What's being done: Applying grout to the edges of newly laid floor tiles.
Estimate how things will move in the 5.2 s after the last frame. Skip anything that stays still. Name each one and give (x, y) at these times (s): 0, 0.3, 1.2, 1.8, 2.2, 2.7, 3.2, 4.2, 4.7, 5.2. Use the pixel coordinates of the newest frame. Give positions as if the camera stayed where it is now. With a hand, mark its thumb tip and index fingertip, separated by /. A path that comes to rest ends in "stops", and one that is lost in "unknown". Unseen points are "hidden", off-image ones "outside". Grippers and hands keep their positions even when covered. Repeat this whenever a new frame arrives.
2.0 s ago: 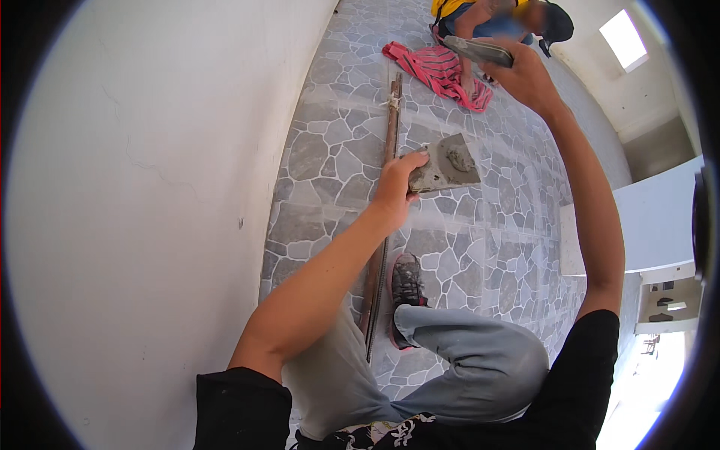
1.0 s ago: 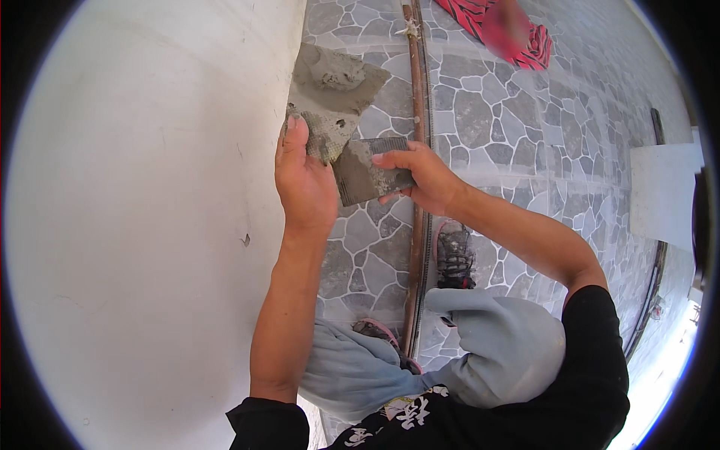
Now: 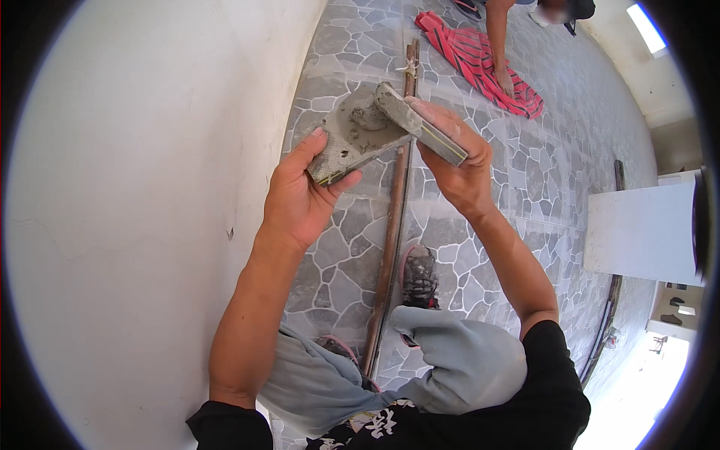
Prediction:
grout-caked flat scraper: (354, 135) (358, 136) (368, 131) (372, 133) (355, 134) (355, 146) (371, 143) (362, 140) (360, 141) (365, 152)
dark ribbed grout scraper: (420, 124) (418, 114) (405, 145) (421, 139) (476, 88) (421, 129) (456, 98) (450, 154) (443, 147) (472, 110)
left hand: (316, 132)/(340, 125) (321, 130)/(341, 122) (362, 155)/(360, 109) (355, 158)/(366, 129) (344, 153)/(349, 133) (329, 140)/(345, 125) (332, 141)/(354, 131) (345, 145)/(350, 119) (351, 152)/(357, 126) (352, 157)/(351, 135)
right hand: (418, 146)/(413, 109) (431, 126)/(417, 104) (431, 132)/(407, 132) (444, 123)/(417, 122) (498, 102)/(476, 91) (438, 146)/(421, 115) (490, 104)/(458, 86) (470, 133)/(449, 143) (459, 126)/(448, 135) (488, 107)/(477, 109)

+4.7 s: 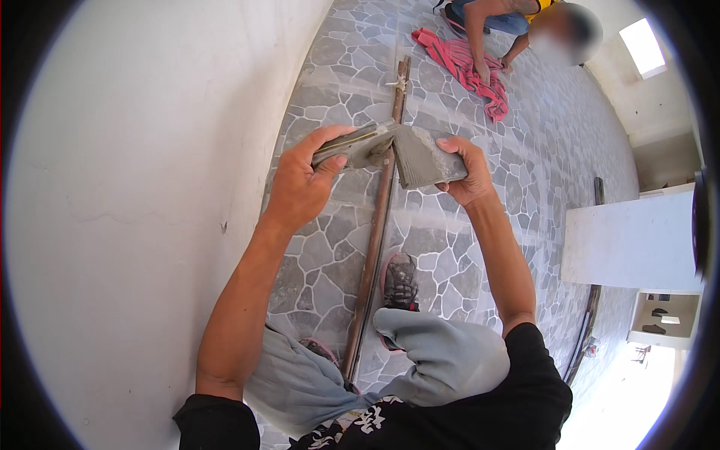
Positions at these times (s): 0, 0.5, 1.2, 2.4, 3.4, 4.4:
grout-caked flat scraper: (354, 147) (357, 158) (360, 138) (369, 166) (327, 164) (349, 214)
dark ribbed grout scraper: (428, 157) (456, 125) (412, 150) (453, 136) (393, 160) (308, 75)
left hand: (345, 157)/(352, 134) (346, 162)/(345, 142) (345, 155)/(352, 122) (352, 165)/(361, 149) (311, 145)/(317, 150) (343, 200)/(337, 192)
right hand: (443, 139)/(433, 147) (471, 123)/(461, 124) (427, 139)/(409, 136) (459, 145)/(457, 131) (415, 168)/(390, 146) (315, 77)/(315, 76)

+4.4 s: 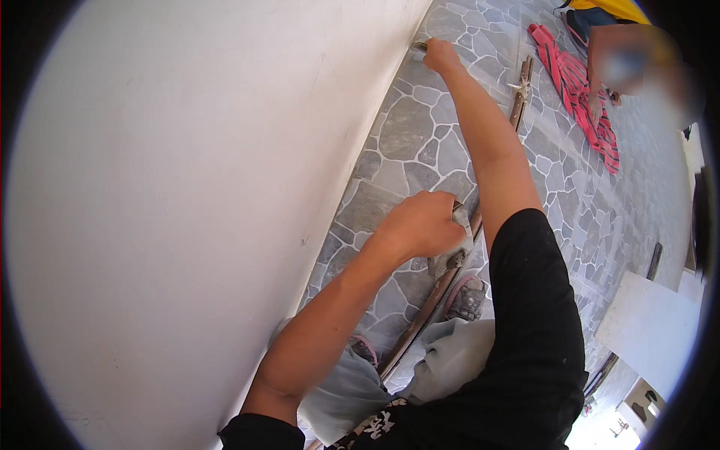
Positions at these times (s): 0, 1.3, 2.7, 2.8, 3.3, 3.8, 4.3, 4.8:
grout-caked flat scraper: (452, 245) (450, 247) (453, 249) (449, 250) (436, 262) (444, 266) (438, 257) (437, 260)
dark ribbed grout scraper: (421, 46) (413, 56) (433, 50) (421, 54) (387, 106) (415, 74) (427, 49) (381, 134)
left hand: (453, 231)/(443, 212) (452, 226)/(446, 206) (449, 229)/(441, 221) (447, 232)/(440, 225) (441, 238)/(438, 229) (451, 241)/(448, 231) (442, 238)/(436, 228) (444, 247)/(440, 230)
right hand: (429, 51)/(428, 49) (426, 57)/(420, 52) (436, 62)/(429, 55) (429, 65)/(420, 57) (399, 119)/(390, 111) (418, 91)/(414, 86) (428, 61)/(425, 59) (392, 137)/(387, 124)

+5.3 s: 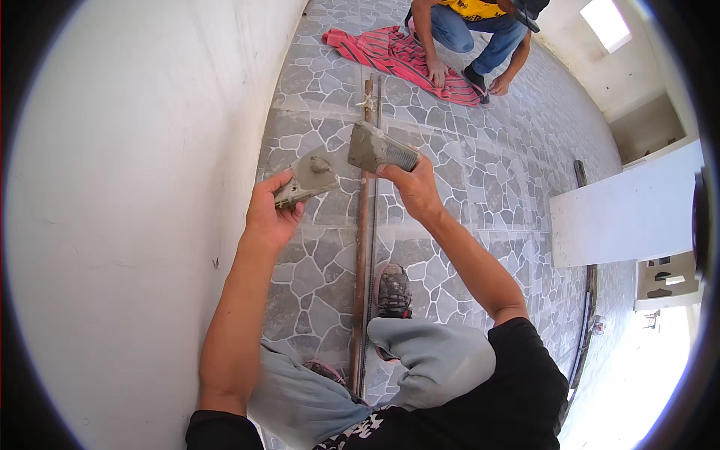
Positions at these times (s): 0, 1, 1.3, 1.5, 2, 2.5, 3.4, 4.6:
grout-caked flat scraper: (305, 180) (301, 190) (287, 177) (297, 187) (277, 161) (301, 167) (297, 187) (274, 171)
dark ribbed grout scraper: (381, 152) (341, 177) (363, 159) (358, 168) (366, 163) (349, 165) (357, 174) (368, 161)
left hand: (288, 173)/(296, 176) (278, 183)/(289, 179) (269, 172)/(276, 167) (275, 177)/(282, 172) (267, 170)/(265, 153) (301, 188)/(293, 147) (286, 179)/(296, 168) (257, 172)/(264, 161)
right hand: (376, 171)/(373, 153) (349, 193)/(339, 159) (370, 173)/(362, 155) (374, 168)/(363, 160) (370, 166)/(362, 158) (366, 156)/(352, 156) (365, 188)/(352, 159) (373, 173)/(367, 156)

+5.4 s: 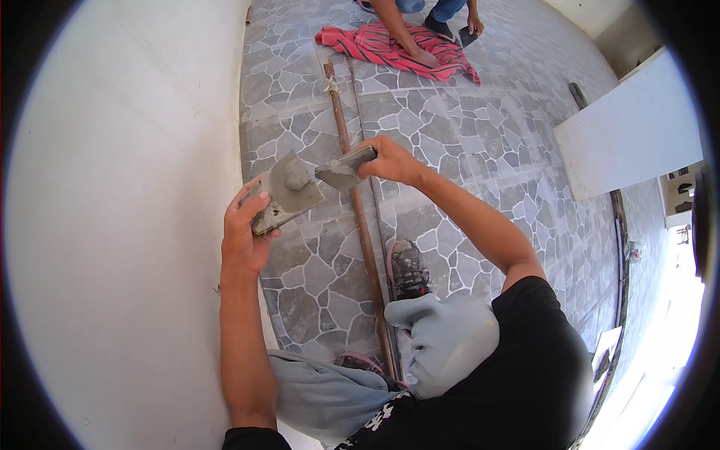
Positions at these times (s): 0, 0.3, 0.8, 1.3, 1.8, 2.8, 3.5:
grout-caked flat scraper: (283, 195) (263, 187) (269, 200) (261, 200) (239, 195) (299, 186) (281, 191)
dark ribbed grout scraper: (345, 168) (353, 140) (318, 161) (301, 174) (320, 154) (252, 154) (244, 165)
left hand: (264, 194)/(268, 178) (244, 190)/(248, 183) (251, 191)/(259, 190) (245, 192)/(250, 191) (219, 193)/(224, 188) (274, 189)/(291, 178) (266, 187)/(284, 175)
right hand: (362, 171)/(355, 164) (360, 144)/(352, 135) (348, 162)/(306, 156) (336, 175)/(301, 163) (333, 170)/(319, 160) (262, 155)/(256, 154) (264, 158)/(252, 154)

